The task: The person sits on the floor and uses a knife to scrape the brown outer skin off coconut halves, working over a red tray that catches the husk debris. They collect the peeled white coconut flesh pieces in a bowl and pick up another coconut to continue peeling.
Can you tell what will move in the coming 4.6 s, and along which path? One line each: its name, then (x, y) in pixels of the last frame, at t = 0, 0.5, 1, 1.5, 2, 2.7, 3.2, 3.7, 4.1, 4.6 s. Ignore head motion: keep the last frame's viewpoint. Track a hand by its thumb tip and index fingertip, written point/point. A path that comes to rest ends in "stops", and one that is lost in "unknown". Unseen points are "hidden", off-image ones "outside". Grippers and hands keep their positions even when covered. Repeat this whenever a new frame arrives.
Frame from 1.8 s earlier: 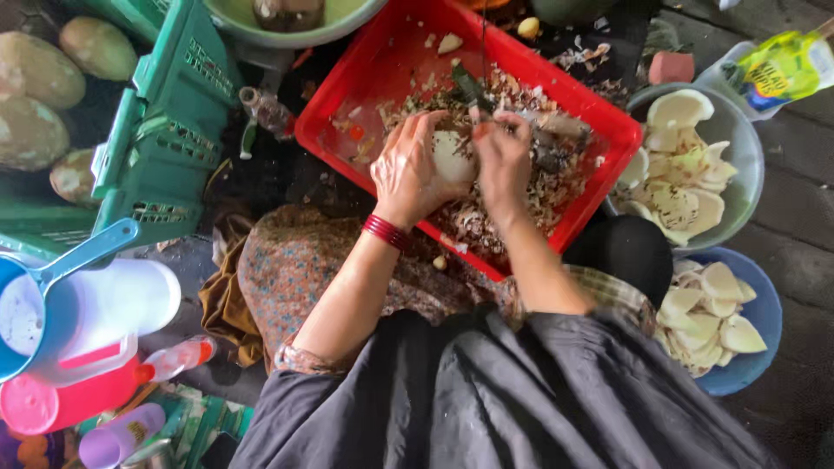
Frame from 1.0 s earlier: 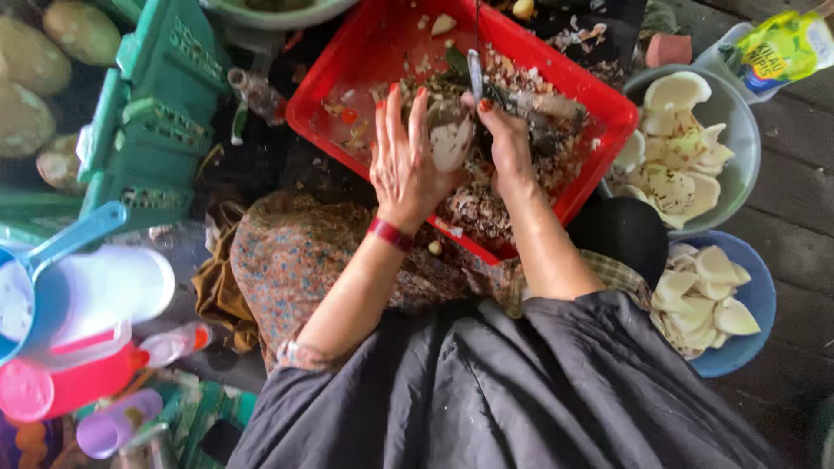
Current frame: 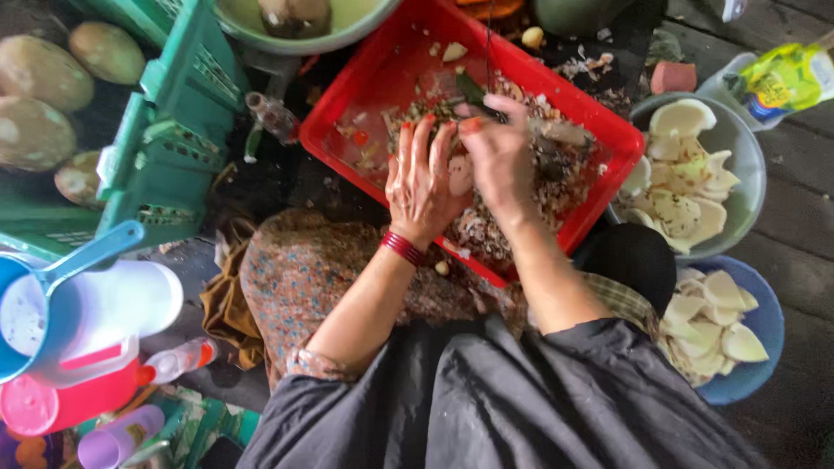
partly peeled coconut: (446, 167) (429, 163) (435, 156) (440, 150) (442, 150) (445, 151) (442, 156) (446, 156) (434, 172) (426, 152)
small peeling knife: (474, 112) (464, 104) (474, 118) (468, 126) (468, 114) (423, 148) (486, 139) (469, 118) (491, 112) (459, 98)
left hand: (464, 175)/(448, 121) (456, 204)/(403, 128) (459, 200)/(435, 115) (445, 193)/(446, 118) (443, 195)/(436, 119) (446, 181)/(434, 126) (454, 188)/(433, 127) (454, 193)/(433, 120) (448, 210)/(426, 134) (448, 202)/(413, 108)
right hand: (477, 119)/(470, 107) (487, 129)/(468, 121) (483, 144)/(462, 144) (468, 141)/(467, 128) (470, 150)/(465, 141) (457, 159)/(459, 143) (470, 152)/(474, 139) (471, 147)/(470, 144) (487, 140)/(477, 132) (479, 142)/(465, 153)

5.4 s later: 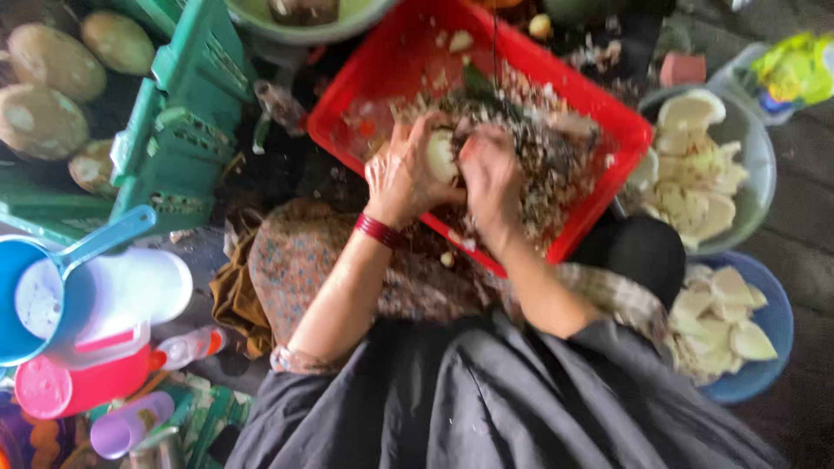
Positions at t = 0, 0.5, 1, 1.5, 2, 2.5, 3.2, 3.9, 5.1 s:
small peeling knife: (461, 135) (465, 128) (465, 96) (419, 129) (482, 99) (471, 94) (477, 118) (473, 107) (471, 104)
left hand: (466, 186)/(444, 117) (459, 190)/(453, 123) (457, 194)/(449, 113) (461, 178)/(446, 120) (460, 175)/(451, 107) (465, 177)/(452, 111) (467, 177)/(447, 109) (458, 185)/(427, 101) (451, 197)/(454, 118)
right hand: (469, 137)/(463, 126) (470, 142)/(471, 127) (468, 127)/(456, 124) (469, 149)/(468, 138) (492, 127)/(481, 121) (473, 141)/(468, 135) (485, 138)/(479, 136) (487, 136)/(477, 132) (468, 136)/(454, 123)

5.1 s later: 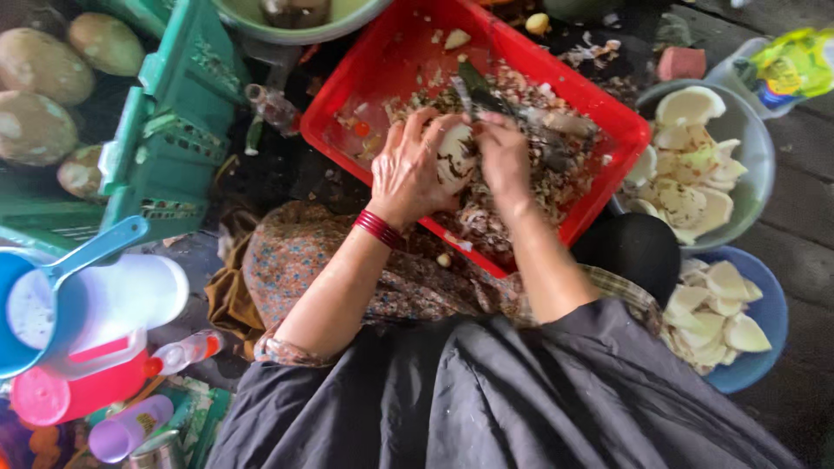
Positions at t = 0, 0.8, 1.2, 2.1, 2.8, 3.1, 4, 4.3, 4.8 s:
partly peeled coconut: (446, 154) (429, 157) (437, 151) (437, 144) (418, 138) (432, 159) (425, 160) (428, 162) (433, 157)
small peeling knife: (467, 104) (426, 126) (492, 91) (464, 87) (469, 90) (472, 91) (451, 120) (453, 120) (470, 119)
left hand: (447, 200)/(450, 120) (453, 172)/(443, 114) (446, 198)/(433, 118) (454, 161)/(433, 109) (456, 173)/(391, 116) (457, 193)/(407, 118) (454, 186)/(433, 120) (456, 182)/(435, 120) (458, 194)/(434, 122)
right hand: (463, 137)/(449, 124) (462, 149)/(461, 136) (497, 119)/(480, 110) (467, 128)/(452, 118) (482, 130)/(469, 125) (476, 131)/(461, 124) (463, 143)/(449, 130) (460, 144)/(453, 139) (461, 142)/(455, 132)

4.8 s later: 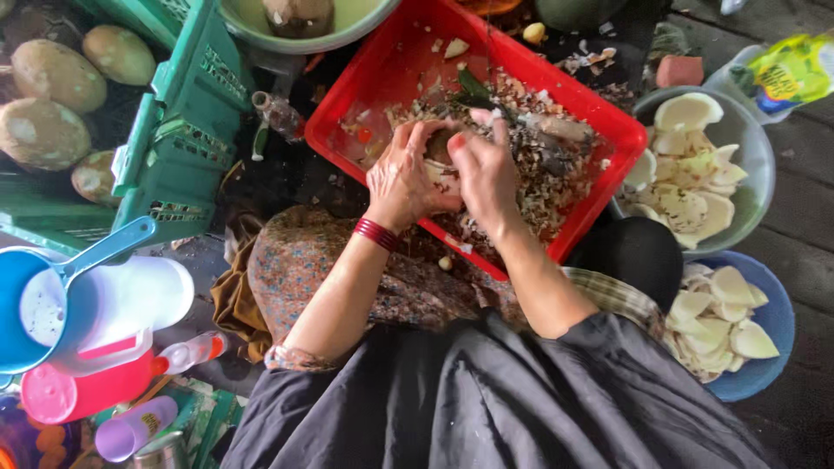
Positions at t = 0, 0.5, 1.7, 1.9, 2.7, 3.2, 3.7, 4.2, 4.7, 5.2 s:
small peeling knife: (474, 122) (467, 120) (459, 104) (477, 111) (442, 140) (468, 125) (456, 129) (463, 113) (463, 108) (461, 116)
left hand: (461, 195)/(438, 125) (462, 192)/(435, 118) (460, 197)/(434, 126) (464, 204)/(424, 135) (457, 190)/(439, 123) (457, 201)/(447, 130) (455, 194)/(446, 129) (459, 207)/(446, 128) (450, 203)/(452, 129) (455, 196)/(434, 125)
right hand: (465, 145)/(459, 136) (465, 144)/(453, 148) (468, 139)/(459, 139) (481, 134)/(460, 125) (463, 146)/(461, 131) (470, 144)/(459, 134) (464, 144)/(475, 114) (470, 131)/(465, 128) (472, 134)/(458, 144) (461, 150)/(454, 146)

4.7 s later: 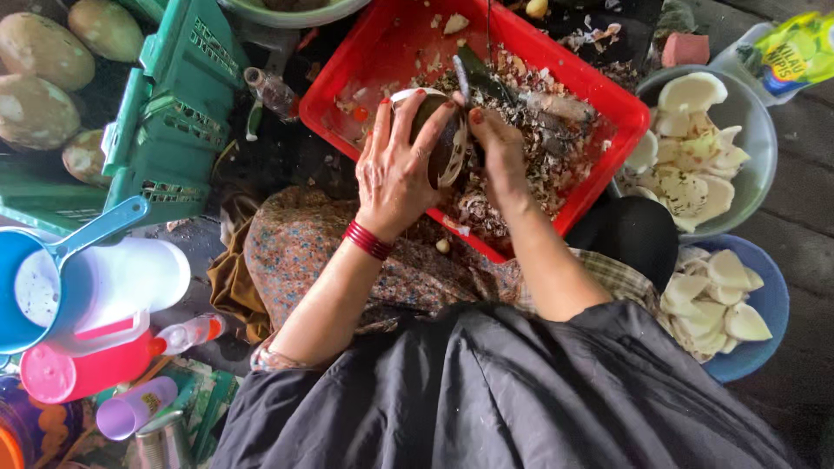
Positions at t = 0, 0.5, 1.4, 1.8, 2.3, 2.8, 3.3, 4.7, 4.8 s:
partly peeled coconut: (429, 137) (437, 142) (440, 147) (446, 145) (438, 156) (442, 148) (437, 135) (438, 132) (426, 138)
small peeling knife: (463, 83) (460, 93) (467, 108) (462, 90) (458, 113) (466, 99) (453, 72) (456, 82) (444, 111)
left hand: (448, 186)/(451, 104) (454, 178)/(432, 101) (460, 187)/(429, 105) (460, 181)/(437, 111) (457, 174)/(436, 111) (457, 179)/(449, 120) (450, 184)/(438, 116) (450, 167)/(436, 99) (449, 152)/(441, 92)
right hand: (472, 111)/(458, 123) (460, 130)/(453, 125) (470, 125)/(458, 131) (470, 112)/(463, 103) (463, 126)/(469, 108) (469, 116)/(465, 126) (472, 116)/(465, 112) (458, 124)/(456, 110) (447, 131)/(458, 102)

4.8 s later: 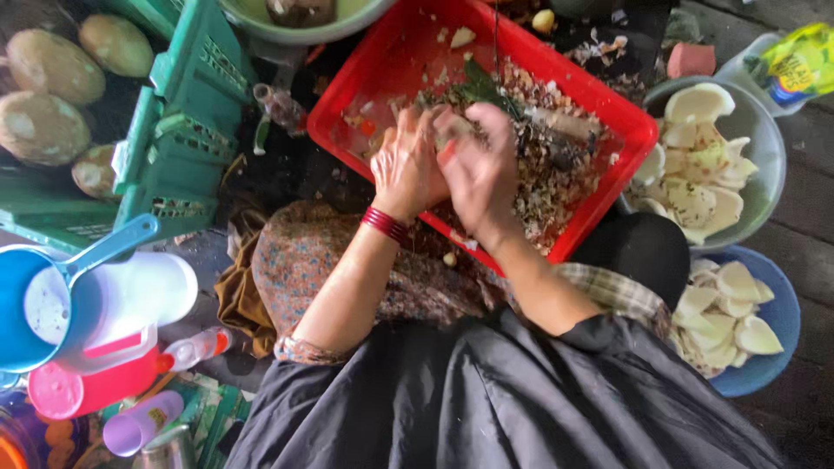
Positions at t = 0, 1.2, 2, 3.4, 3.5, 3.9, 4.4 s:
small peeling knife: (452, 125) (488, 96) (469, 126) (493, 89) (447, 133) (458, 124) (457, 108)
left hand: (456, 164)/(449, 106) (460, 204)/(416, 117) (466, 173)/(440, 104) (457, 185)/(437, 111) (448, 156)/(439, 106) (454, 171)/(441, 119) (454, 163)/(441, 120)
right hand: (455, 144)/(465, 116) (498, 123)/(477, 117) (467, 139)/(465, 123) (491, 124)/(479, 113) (459, 148)/(464, 127) (459, 135)/(490, 99) (450, 136)/(456, 128)

